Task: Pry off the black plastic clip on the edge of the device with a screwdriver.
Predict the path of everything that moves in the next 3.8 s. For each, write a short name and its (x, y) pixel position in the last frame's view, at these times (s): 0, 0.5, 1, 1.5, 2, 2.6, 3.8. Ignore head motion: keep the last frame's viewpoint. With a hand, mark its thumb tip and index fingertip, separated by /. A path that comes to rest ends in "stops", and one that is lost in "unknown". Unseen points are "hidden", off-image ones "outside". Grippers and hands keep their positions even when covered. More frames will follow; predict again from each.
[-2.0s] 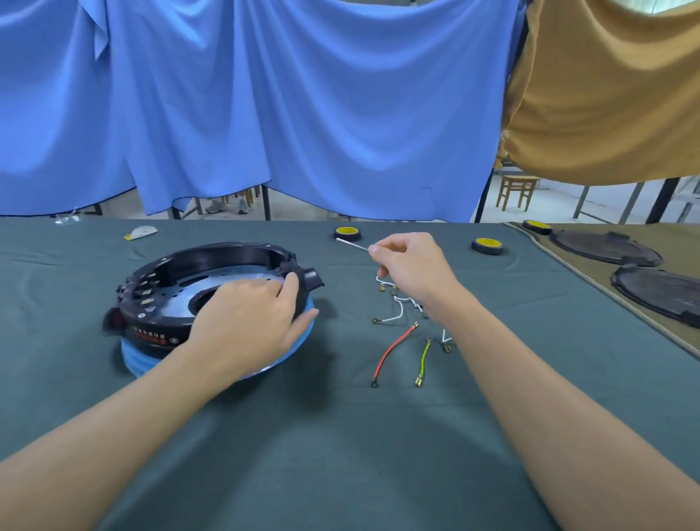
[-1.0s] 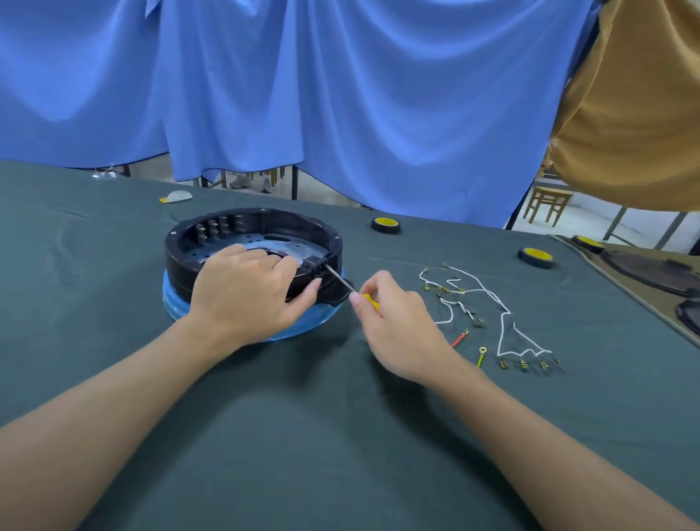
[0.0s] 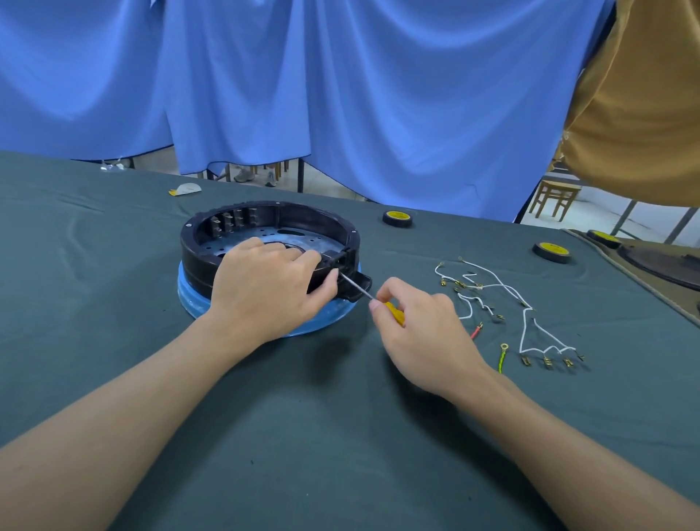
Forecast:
yellow-handled screwdriver: (374, 299) (371, 275) (370, 278) (366, 259) (384, 259) (309, 204) (411, 201)
black plastic power socket clip: (332, 258) (332, 258) (329, 259) (318, 234) (301, 245) (276, 261) (386, 229)
left hand: (326, 263)/(291, 281) (326, 265)/(291, 284) (330, 274)/(291, 283) (330, 254)/(295, 283) (321, 256)/(284, 286) (208, 233)/(217, 216) (255, 239)/(257, 251)
right hand: (374, 296)/(378, 311) (379, 267)/(389, 278) (379, 278)/(372, 302) (374, 260)/(363, 286) (389, 260)/(383, 284) (301, 230)/(305, 235) (388, 231)/(392, 232)

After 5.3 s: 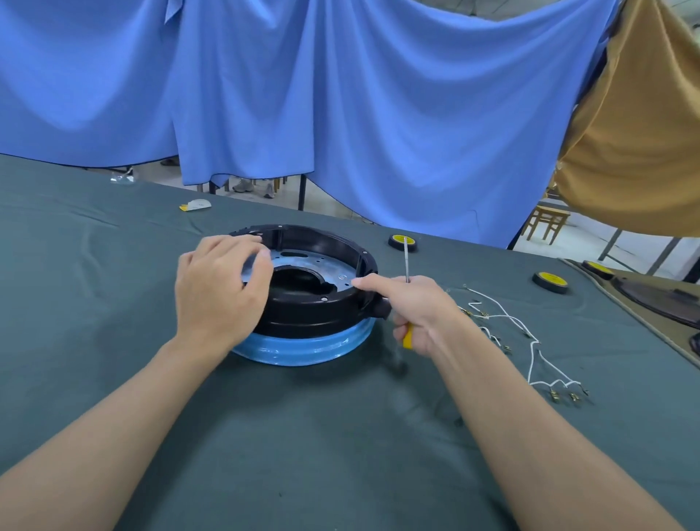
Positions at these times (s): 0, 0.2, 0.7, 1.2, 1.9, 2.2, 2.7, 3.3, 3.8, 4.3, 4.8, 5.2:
round black and blue cooker base: (301, 296) (306, 301) (316, 316) (331, 332) (335, 335) (335, 336) (335, 337) (333, 337) (317, 313) (312, 302) (317, 296) (320, 298)
yellow-handled screwdriver: (408, 293) (414, 286) (389, 241) (317, 296) (326, 297) (324, 299) (323, 302) (321, 290) (386, 251) (401, 254) (306, 333) (299, 333)
left hand: (259, 251)/(268, 257) (253, 244)/(263, 238) (229, 259)/(249, 250) (268, 271)/(280, 252) (276, 275)/(281, 249) (278, 277)/(283, 251) (275, 276)/(283, 250) (272, 278)/(282, 254) (253, 264)/(267, 240) (249, 251)/(263, 270) (255, 255)/(274, 275) (255, 266)/(281, 275)
right hand: (349, 283)/(392, 291) (366, 281)/(405, 281) (362, 253)/(372, 250) (323, 292)/(318, 305) (308, 287)/(317, 307) (309, 288)/(315, 310) (315, 290)/(329, 315) (316, 281)/(332, 295) (391, 245)/(392, 267) (394, 261)/(400, 273) (318, 343)/(315, 338) (330, 377)/(307, 340)

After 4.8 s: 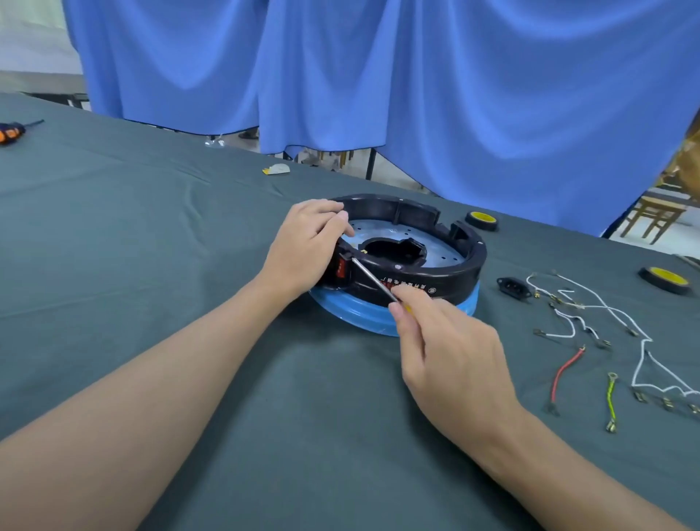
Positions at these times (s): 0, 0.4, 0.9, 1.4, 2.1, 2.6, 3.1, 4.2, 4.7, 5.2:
yellow-handled screwdriver: (390, 293) (380, 294) (371, 294) (378, 298) (380, 303) (381, 307) (418, 289) (343, 279) (378, 264) (526, 303)
red and black rocker switch: (342, 267) (342, 267) (342, 267) (342, 267) (360, 275) (353, 270) (353, 279) (346, 267) (353, 260) (513, 344)
left hand: (340, 215)/(356, 238) (339, 227)/(362, 238) (338, 226)/(363, 239) (339, 226)/(366, 239) (348, 229)/(375, 243) (350, 233)/(371, 239) (348, 232)/(371, 239) (336, 212)/(355, 221) (345, 223)/(357, 222) (338, 223)/(355, 223)
right hand: (404, 304)/(396, 301) (408, 342)/(388, 302) (408, 356)/(393, 332) (400, 299)/(373, 301) (409, 292)/(422, 312) (386, 305)/(370, 303) (419, 289)/(398, 279) (353, 278)/(346, 252) (354, 275)/(368, 262) (509, 345)/(519, 347)

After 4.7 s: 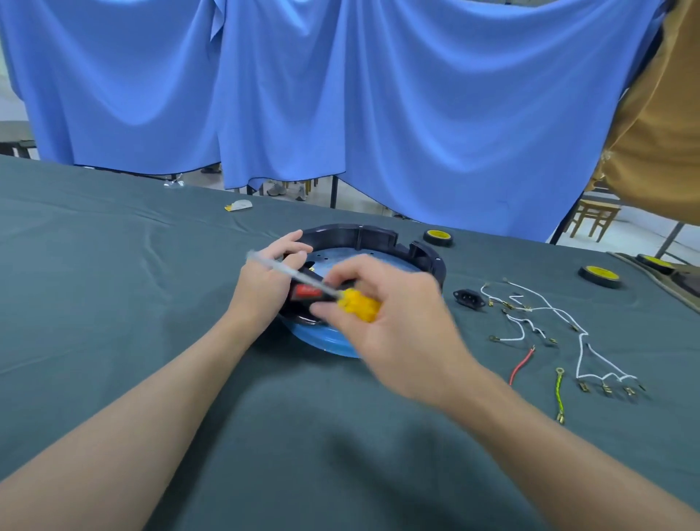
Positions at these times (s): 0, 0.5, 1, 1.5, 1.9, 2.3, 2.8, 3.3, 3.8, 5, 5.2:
round black and blue cooker base: (361, 287) (362, 291) (363, 291) (365, 291) (358, 295) (330, 298) (328, 309) (334, 322) stops
yellow-handled screwdriver: (332, 292) (477, 311) (463, 324) (466, 280) (417, 282) (423, 272) (363, 310) (364, 260) (313, 268) (309, 283) (307, 273)
red and black rocker switch: (308, 291) (469, 351) (461, 354) (448, 350) stops
left hand: (305, 253)/(316, 251) (299, 253)/(315, 252) (301, 255)/(317, 253) (299, 255)/(318, 253) (293, 259)/(298, 232) (269, 241)/(260, 244) (263, 247)/(267, 252) (275, 249)/(283, 257) stops
right hand: (311, 305)/(323, 291) (467, 352)/(477, 353) (448, 358)/(454, 343) (441, 298)/(467, 316) (403, 285)/(438, 308) (408, 281)/(428, 297) (350, 315)/(389, 336) (343, 263)/(370, 285) (319, 269)/(316, 276) (313, 283)/(313, 294) (313, 275)/(313, 282)

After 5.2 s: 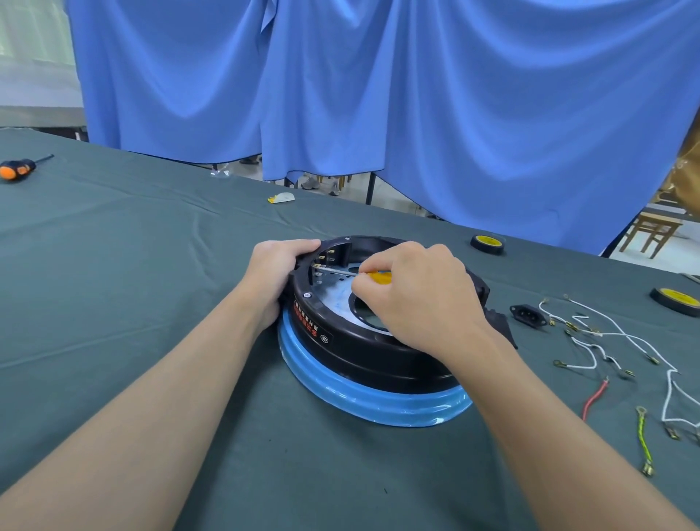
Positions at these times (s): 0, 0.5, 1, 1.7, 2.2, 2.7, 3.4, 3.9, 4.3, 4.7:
round black and blue cooker base: (383, 330) (383, 330) (380, 327) (363, 298) (369, 290) (381, 290) stops
yellow-handled screwdriver: (361, 275) (360, 274) (385, 241) (469, 260) (430, 261) (373, 326) (377, 323) (385, 330) stops
left hand: (322, 247)/(328, 258) (322, 247)/(327, 257) (320, 249)/(323, 257) (297, 237)/(309, 232) (295, 243)/(329, 229) (300, 244)/(339, 239) (305, 259)/(333, 267) stops
right hand: (369, 277)/(366, 284) (368, 278)/(391, 291) (391, 249)/(398, 269) (427, 267)/(458, 271) (425, 272)/(423, 267) (385, 341)/(391, 352) (384, 328)/(410, 345) (384, 329)/(394, 361) (390, 337)/(420, 353) (380, 330)/(377, 352)

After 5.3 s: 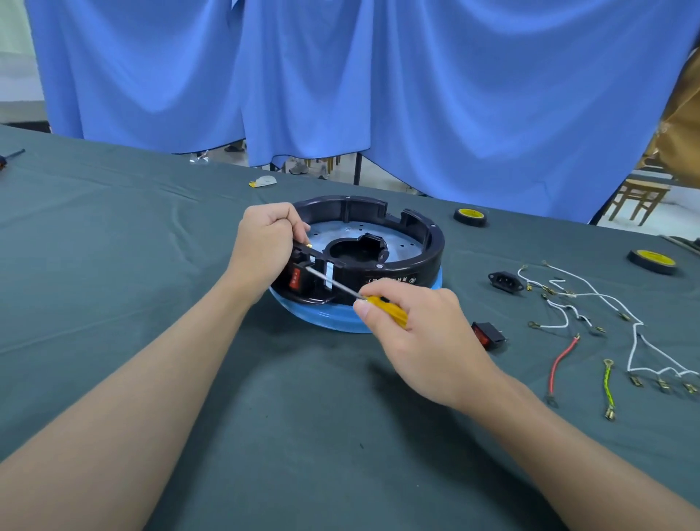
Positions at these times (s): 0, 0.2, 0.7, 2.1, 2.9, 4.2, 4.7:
yellow-handled screwdriver: (363, 298) (356, 287) (339, 325) (369, 342) (507, 270) (493, 237) (371, 295)
red and black rocker switch: (299, 278) (297, 278) (247, 342) (356, 364) (488, 289) (520, 330) (520, 330)
left hand: (279, 240)/(306, 243) (278, 237)/(307, 242) (281, 230)/(309, 224) (283, 227)/(304, 222) (322, 237)/(343, 246) (295, 214)/(296, 207) (303, 228)/(309, 211)
right hand: (358, 300)/(357, 314) (350, 290)/(349, 298) (336, 327)/(342, 339) (334, 381)/(351, 352) (477, 300)/(483, 291) (490, 242)/(471, 260) (364, 298)/(360, 295)

